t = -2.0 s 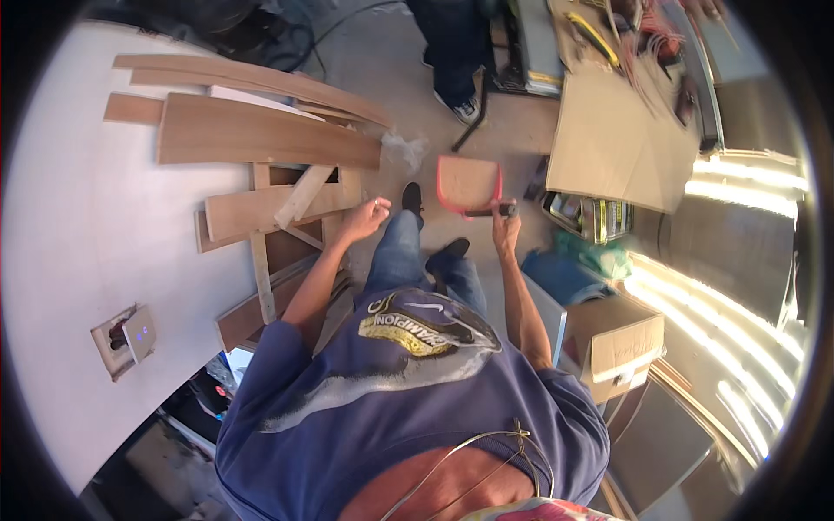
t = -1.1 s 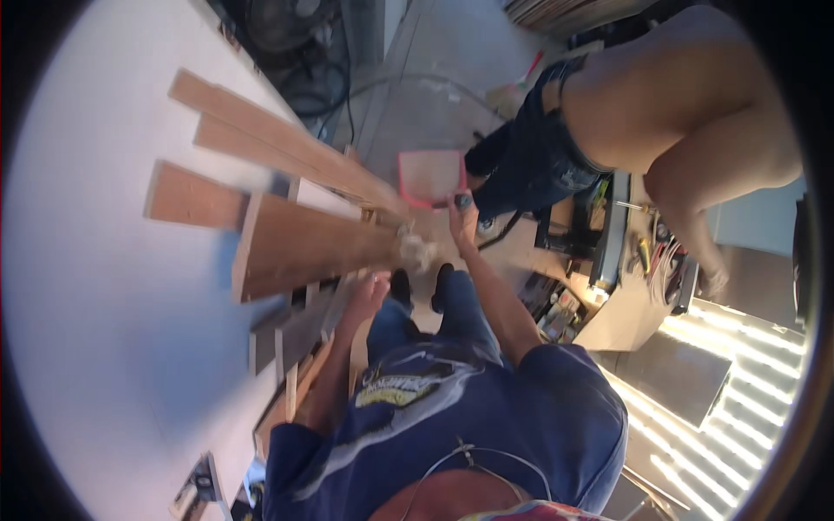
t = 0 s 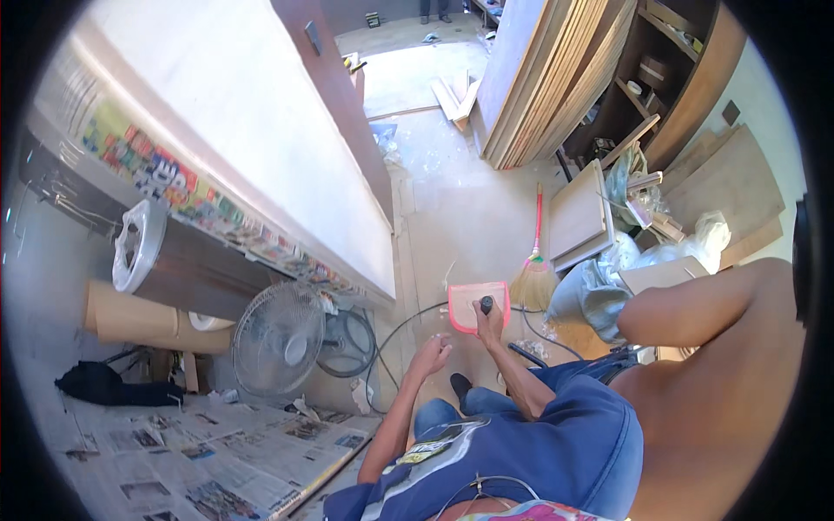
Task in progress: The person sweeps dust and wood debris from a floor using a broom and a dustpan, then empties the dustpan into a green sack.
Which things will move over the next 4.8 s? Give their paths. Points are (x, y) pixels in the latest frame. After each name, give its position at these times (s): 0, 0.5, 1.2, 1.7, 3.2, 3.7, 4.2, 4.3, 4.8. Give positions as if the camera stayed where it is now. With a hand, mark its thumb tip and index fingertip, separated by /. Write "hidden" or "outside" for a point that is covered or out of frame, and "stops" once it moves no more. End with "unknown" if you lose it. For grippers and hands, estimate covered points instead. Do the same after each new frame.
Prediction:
red dustpan with long black handle: (477, 307) (469, 203) (477, 186) (473, 182) (402, 35) (399, 22) (404, 4) stops
straw broom with red handle: (537, 247) (537, 247) (537, 247) (538, 243) (431, 33) (424, 14) (445, 15) (446, 17) (425, 14)
left hand: (450, 349)/(447, 337) (480, 236)/(480, 223) (459, 208)/(458, 204) (465, 201)/(462, 197) (394, 42)/(393, 43) (390, 25)/(389, 25) (394, 6)/(394, 6) stops
right hand: (477, 302)/(483, 307) (468, 213)/(473, 206) (527, 243)/(533, 245) (535, 241)/(536, 247) (434, 43)/(435, 45) (432, 23)/(433, 27) (439, 20)/(439, 21) (439, 21)/(439, 22) (415, 15)/(414, 16)

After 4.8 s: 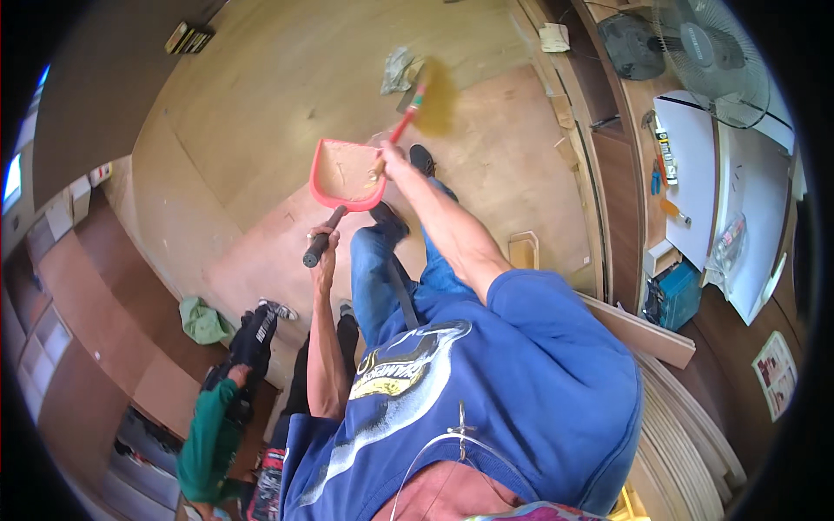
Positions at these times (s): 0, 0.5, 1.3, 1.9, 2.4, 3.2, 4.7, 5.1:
red dustpan with long black handle: (348, 175) (326, 93) (314, 59) (305, 58) (304, 53) (286, 84) (244, 129) (244, 139)
straw broom with red handle: (409, 116) (462, 57) (442, 1) (384, 11) outside (352, 69) (252, 27) (272, 110)
crumpled grey rag: (396, 70) (396, 70) (396, 70) (396, 70) (396, 70) (396, 70) (396, 70) (287, 135)
long dark flat strip: (408, 96) (408, 96) (408, 96) (408, 96) (408, 96) (349, 72) (286, 132) (285, 153)
small dark square scrap: outside outside outside (329, 21) (326, 33) (326, 33) (267, 113) (263, 126)
left hand: (338, 232)/(334, 230) (303, 139)/(300, 137) (292, 98)/(290, 96) (288, 92)/(285, 93) (294, 83)/(289, 86) (279, 113)/(276, 111) (245, 162)/(243, 162) (245, 167)/(244, 167)
right hand: (382, 139)/(380, 145) (466, 129)/(468, 131) (459, 69)/(476, 65) (420, 62)/(425, 52) (409, 17)/(416, 12) (376, 118)/(387, 103) (288, 45)/(290, 31) (321, 116)/(319, 101)

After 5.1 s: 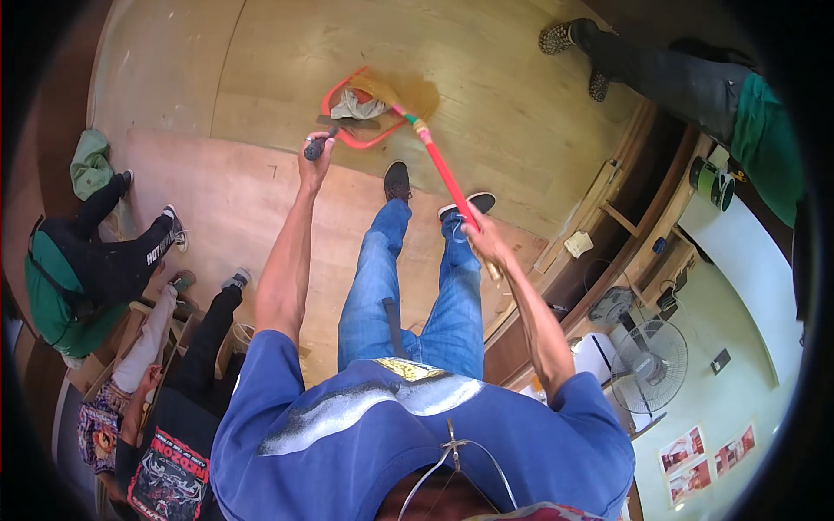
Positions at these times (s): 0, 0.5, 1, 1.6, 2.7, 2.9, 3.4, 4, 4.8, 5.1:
red dustpan with long black handle: (361, 112) (361, 110) (363, 112) (354, 115) (303, 96) (300, 88) (296, 81) (290, 69) stops
straw broom with red handle: (429, 145) (495, 165) (437, 208) (444, 235) (357, 86) (425, 44) (449, 32) (416, 23) stops
crumpled grey rag: (357, 106) (373, 100) (348, 105) (348, 109) (294, 91) (289, 85) (286, 76) stops
long dark flat strip: (341, 122) (341, 115) (329, 110) (326, 121) (257, 99) (253, 91) (255, 82) hidden hidden hidden
small dark square scrap: (367, 93) (346, 101) hidden hidden hidden hidden hidden hidden hidden hidden
left hand: (331, 141)/(327, 137) (321, 145)/(321, 140) (306, 133)/(303, 130) (294, 147)/(290, 142) (226, 130)/(225, 129) (220, 127)/(220, 126) (233, 109)/(226, 103) (294, 183)/(302, 190) (323, 146)/(326, 142) (286, 179)/(293, 177)
right hand: (466, 228)/(471, 202) (478, 246)/(492, 229) (445, 307)/(456, 283) (414, 263)/(421, 257) (357, 198)/(383, 178) (411, 130)/(431, 118) (408, 87)/(423, 83) (369, 66)/(378, 67) (322, 147)/(330, 148) (284, 182)/(292, 179)

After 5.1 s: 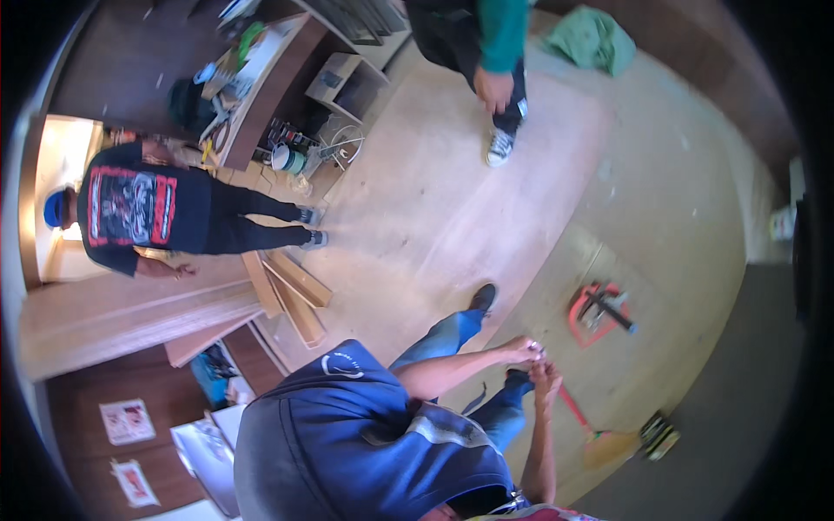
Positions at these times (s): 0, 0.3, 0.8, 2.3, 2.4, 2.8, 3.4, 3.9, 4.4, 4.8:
red dustpan with long black handle: (596, 314) (596, 314) (596, 314) (596, 314) (596, 314) (596, 314) (596, 314) (596, 314) (611, 329) (610, 320)
straw broom with red handle: (584, 425) (584, 425) (584, 425) (584, 425) (584, 425) (584, 425) (584, 425) (584, 425) (589, 421) (601, 419)
left hand: (539, 357)/(537, 359) (511, 315)/(511, 320) (395, 189)/(401, 190) (381, 154)/(390, 164) (380, 156)/(388, 164) (411, 186)/(413, 185) (559, 292)/(564, 281) (602, 309)/(615, 296) (617, 302)/(615, 301) (611, 306)/(611, 296)
right hand: (539, 362)/(538, 364) (505, 322)/(504, 322) (520, 262)/(518, 262) (443, 217)/(444, 214) (439, 216)/(441, 213) (456, 325)/(460, 320) (499, 374)/(502, 370) (552, 370)/(552, 374) (565, 385)/(559, 389) (552, 396)/(550, 400)

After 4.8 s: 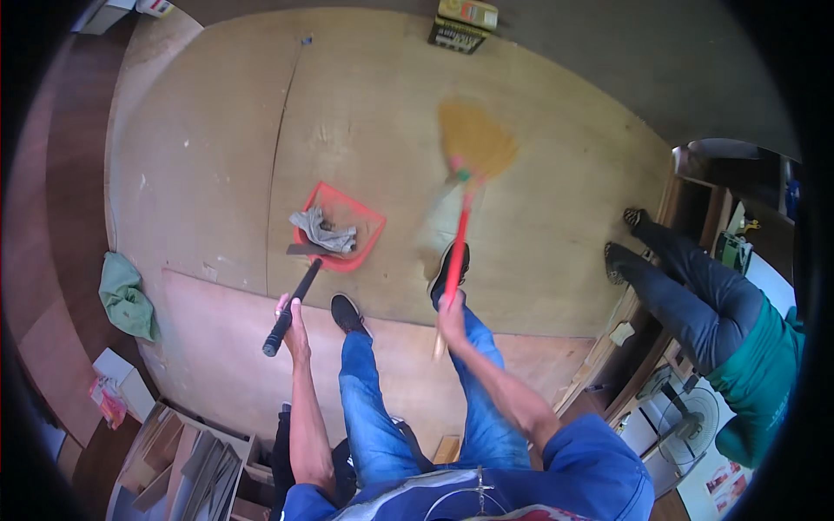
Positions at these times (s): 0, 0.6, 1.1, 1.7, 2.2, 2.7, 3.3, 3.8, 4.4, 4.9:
red dustpan with long black handle: (338, 228) (338, 225) (335, 233) (314, 264) (271, 264) (217, 265) (188, 202) (155, 219) (152, 286) (172, 318)
straw broom with red handle: (467, 204) (411, 96) (377, 279) (308, 340) (280, 261) (190, 87) outside (82, 108) (70, 185) (71, 210)
crumpled grey rag: (325, 232) (326, 227) (322, 234) (304, 259) (260, 267) (207, 274) (177, 216) (150, 231) (151, 297) (169, 329)
long dark flat strip: (309, 249) (305, 248) (302, 255) (282, 276) (238, 288) (199, 299) (172, 243) (152, 253) (156, 314) (176, 339)
left hand: (301, 296)/(295, 290) (287, 310)/(288, 307) (282, 315)/(282, 312) (258, 337)/(258, 334) (200, 364)/(204, 361) (160, 357)/(162, 356) (112, 318)/(118, 317) (99, 319)/(103, 318) (117, 358)/(119, 358) (133, 377)/(139, 376)
right hand: (452, 296)/(461, 286) (442, 187)/(445, 171) (463, 359)/(466, 330) (367, 398)/(370, 378) (325, 363)/(338, 323) (238, 89)/(225, 59) outside unknown

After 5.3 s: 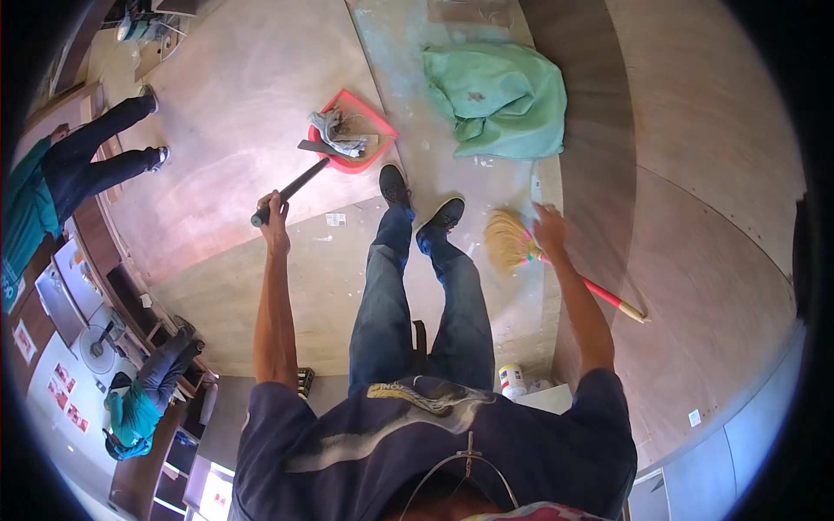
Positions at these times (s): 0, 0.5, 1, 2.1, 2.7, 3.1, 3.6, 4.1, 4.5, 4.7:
green woven sack: (498, 100) (498, 100) (496, 92) (591, 127) (538, 109) (487, 161) (465, 165) (495, 160) (500, 171) (510, 171)
left hand: (271, 201)/(272, 199) (288, 195)/(288, 193) (362, 207)/(362, 202) (514, 138)/(520, 130) (487, 142)/(492, 132) (471, 207)/(481, 186) (401, 220)/(377, 189) (486, 161)/(490, 155) (506, 186)/(501, 173) (539, 181)/(528, 196)
right hand: (534, 220)/(532, 203) (437, 114)/(444, 102) (505, 134)/(513, 132) (683, 163)/(676, 154) (561, 83)/(552, 55) (515, 121)/(521, 102) (545, 141)/(539, 143) (562, 168)/(591, 153) (550, 208)/(581, 212) (549, 210)/(547, 205)

